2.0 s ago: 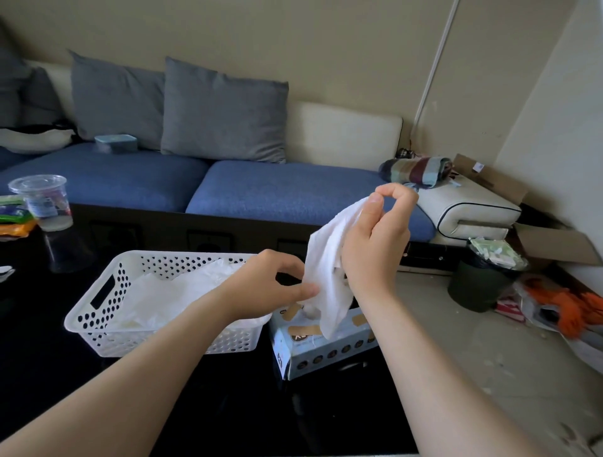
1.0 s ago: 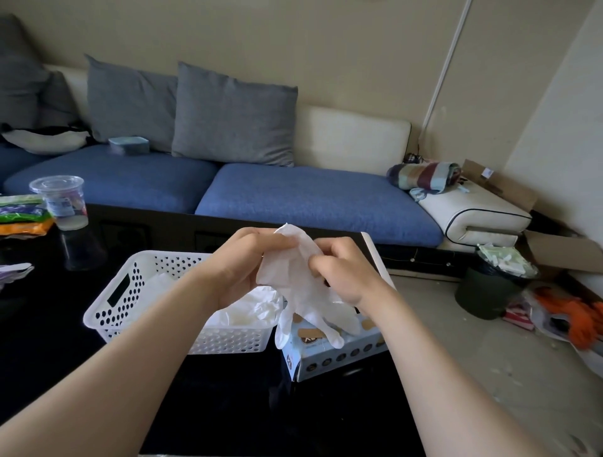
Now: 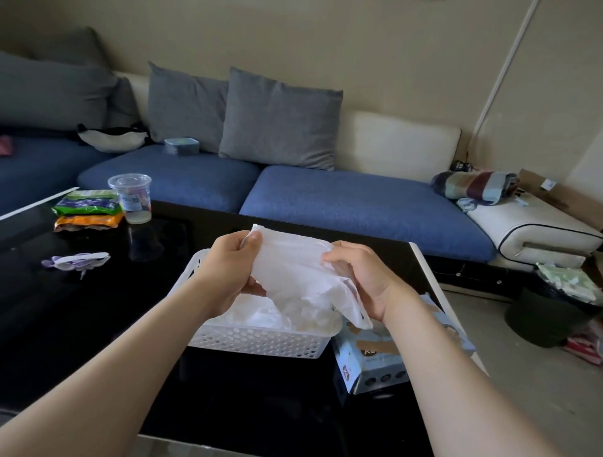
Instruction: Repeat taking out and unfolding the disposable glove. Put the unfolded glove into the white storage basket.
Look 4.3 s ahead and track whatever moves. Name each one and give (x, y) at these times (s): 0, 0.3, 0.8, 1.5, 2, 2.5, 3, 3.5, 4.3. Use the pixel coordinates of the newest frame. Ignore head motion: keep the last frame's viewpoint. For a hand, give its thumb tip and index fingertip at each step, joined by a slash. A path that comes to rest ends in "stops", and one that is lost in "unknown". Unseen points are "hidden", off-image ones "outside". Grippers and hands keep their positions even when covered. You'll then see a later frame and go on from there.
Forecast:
light blue glove box: (382, 351) (382, 351) (382, 351) (382, 351) (402, 350) (404, 349) (392, 344) stops
white disposable glove: (297, 275) (266, 288) (265, 299) (257, 292) stops
white disposable glove: hidden hidden hidden hidden hidden (426, 326) (441, 310) (466, 286) (425, 299)
left hand: (257, 231)/(275, 246) (224, 250)/(227, 264) (242, 268)/(252, 260) (357, 317)/(346, 308) (366, 367)/(375, 327) (363, 357)/(366, 321) (364, 358)/(361, 312) (393, 318)/(375, 273) (350, 255)/(349, 249)
right hand: (321, 258)/(318, 262) (299, 261)/(298, 258) (285, 289)/(279, 276) (382, 286)/(374, 270) (406, 311)/(395, 296) (381, 309)/(381, 315) (407, 265)/(403, 284) (446, 233)/(433, 259) (366, 275)/(364, 263)

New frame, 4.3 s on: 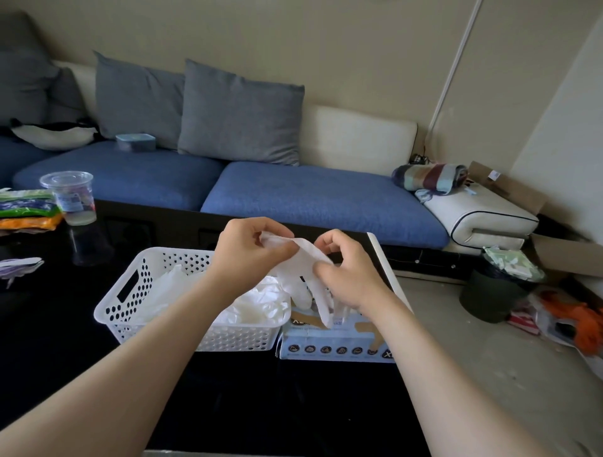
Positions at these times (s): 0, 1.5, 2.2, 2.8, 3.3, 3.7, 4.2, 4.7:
white disposable glove: (303, 273) (172, 276) (186, 287) (222, 291) stops
white disposable glove: hidden hidden hidden hidden (329, 299) (346, 280) (347, 273) (320, 290)
left hand: (294, 244)/(293, 238) (166, 241)/(173, 249) (212, 288)/(211, 281) (252, 263)/(252, 267) (324, 320)/(310, 293) (318, 325)/(299, 303) (318, 268)/(310, 242) (296, 230)/(284, 243)
right hand: (313, 264)/(310, 252) (257, 251)/(267, 266) (251, 291)/(241, 288) (324, 294)/(328, 279) (335, 283)/(334, 294) (352, 247)/(341, 262) (348, 232)/(338, 251) (303, 238)/(296, 250)

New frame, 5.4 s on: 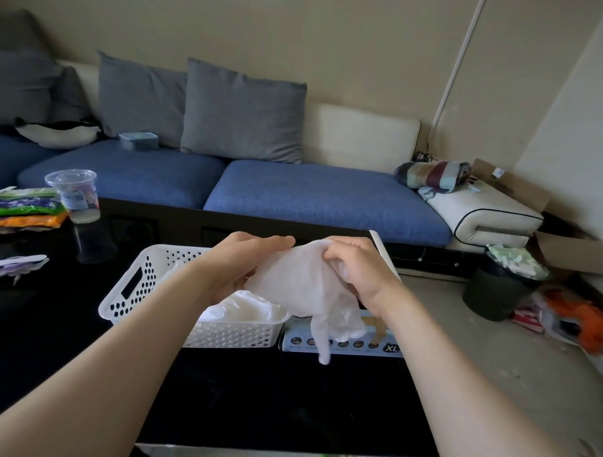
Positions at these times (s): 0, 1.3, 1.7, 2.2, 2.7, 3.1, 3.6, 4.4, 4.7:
white disposable glove: (303, 285) (175, 275) (176, 285) (196, 283) (223, 284) stops
white disposable glove: hidden hidden hidden hidden hidden (322, 297) (332, 289) (354, 245) (335, 273)
left hand: (295, 238)/(292, 261) (171, 235)/(158, 253) (216, 272)/(216, 268) (223, 313)/(223, 274) (247, 284)/(245, 264) (312, 305)/(307, 280) (320, 325)/(313, 298) (323, 325)/(313, 301) (343, 305)/(330, 234)
right hand: (325, 252)/(317, 266) (244, 251)/(242, 255) (208, 283)/(225, 258) (230, 316)/(239, 282) (301, 260)/(295, 261) (323, 301)/(335, 296) (344, 264)/(339, 278) (395, 215)/(385, 228) (354, 230)/(352, 248)

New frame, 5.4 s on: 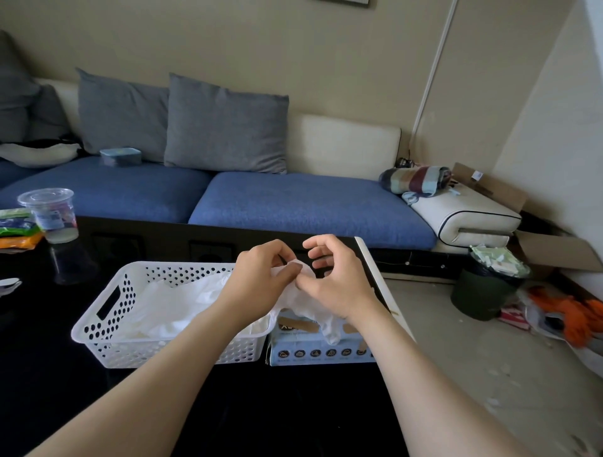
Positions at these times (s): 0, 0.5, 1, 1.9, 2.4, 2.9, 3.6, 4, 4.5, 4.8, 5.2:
white disposable glove: (303, 300) (304, 291) (288, 284) (209, 286) (191, 305) (205, 303) (190, 296) stops
white disposable glove: hidden hidden hidden hidden hidden hidden (311, 306) (318, 301) (321, 275) (316, 269) (301, 272)
left hand: (297, 262)/(295, 264) (289, 259)/(291, 262) (271, 222)/(257, 251) (170, 236)/(173, 263) (152, 266)/(134, 265) (200, 305)/(196, 291) (301, 320)/(296, 296) (297, 335)/(303, 315) (292, 342)/(301, 325) (282, 281)/(291, 280) (283, 257)/(284, 268)
right hand: (295, 274)/(303, 246) (342, 265)/(315, 263) (305, 262)/(313, 276) (233, 261)/(232, 261) (224, 262)/(228, 245) (207, 314)/(221, 295) (315, 310)/(319, 295) (332, 283)/(327, 299) (347, 229)/(346, 252) (338, 230)/(331, 235) (321, 233)/(315, 236)

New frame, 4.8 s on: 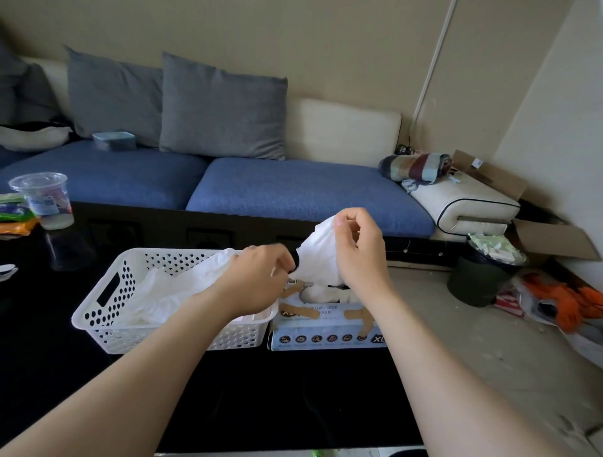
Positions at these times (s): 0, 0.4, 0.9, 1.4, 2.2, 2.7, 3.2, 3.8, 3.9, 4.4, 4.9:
white disposable glove: (318, 256) (301, 259) (268, 282) (260, 274) (255, 271) (212, 265) (157, 278) (157, 292) (163, 295) (192, 289) (192, 289)
left hand: (284, 268)/(293, 267) (286, 243)/(287, 255) (275, 233)/(282, 233) (243, 240)/(265, 242) (243, 231)/(243, 220) (206, 219)/(217, 216) (167, 235)/(174, 229) (184, 262)/(195, 252) (196, 274)/(203, 262) (210, 262)/(211, 257) (311, 307)/(305, 279)
right hand: (341, 217)/(335, 221) (324, 220)/(318, 223) (295, 255)/(280, 241) (300, 253)/(301, 237) (288, 247)/(299, 249) (280, 232)/(281, 234) (235, 247)/(236, 247) (208, 253)/(212, 238) (216, 285)/(215, 265) (271, 260)/(257, 258) (320, 288)/(322, 293)

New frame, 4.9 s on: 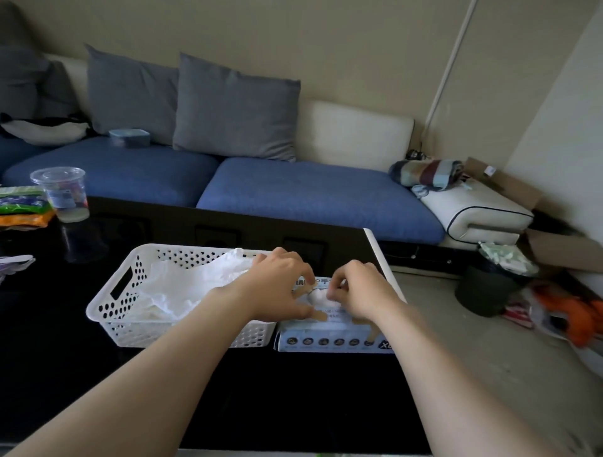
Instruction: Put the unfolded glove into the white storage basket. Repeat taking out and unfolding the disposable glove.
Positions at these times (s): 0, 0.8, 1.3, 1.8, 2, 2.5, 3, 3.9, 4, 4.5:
white disposable glove: (322, 299) (334, 280) (335, 279) (336, 282) (337, 283) (381, 241) (327, 266) (269, 274) (257, 273) (206, 282)
left hand: (319, 310)/(314, 281) (318, 319)/(307, 279) (317, 313)/(328, 262) (322, 307)/(329, 278) (330, 312)/(336, 277) (334, 322)/(331, 308) (332, 240)/(321, 252) (223, 210)/(227, 237) (209, 213)/(217, 229) (146, 236)/(146, 257)
right hand: (329, 291)/(330, 296) (343, 242)/(341, 255) (366, 230)/(358, 247) (330, 283)/(338, 260) (343, 268)/(338, 270) (424, 215)/(412, 219) (331, 233)/(330, 238) (282, 250)/(283, 249) (272, 248)/(275, 246) (239, 243)/(241, 239)

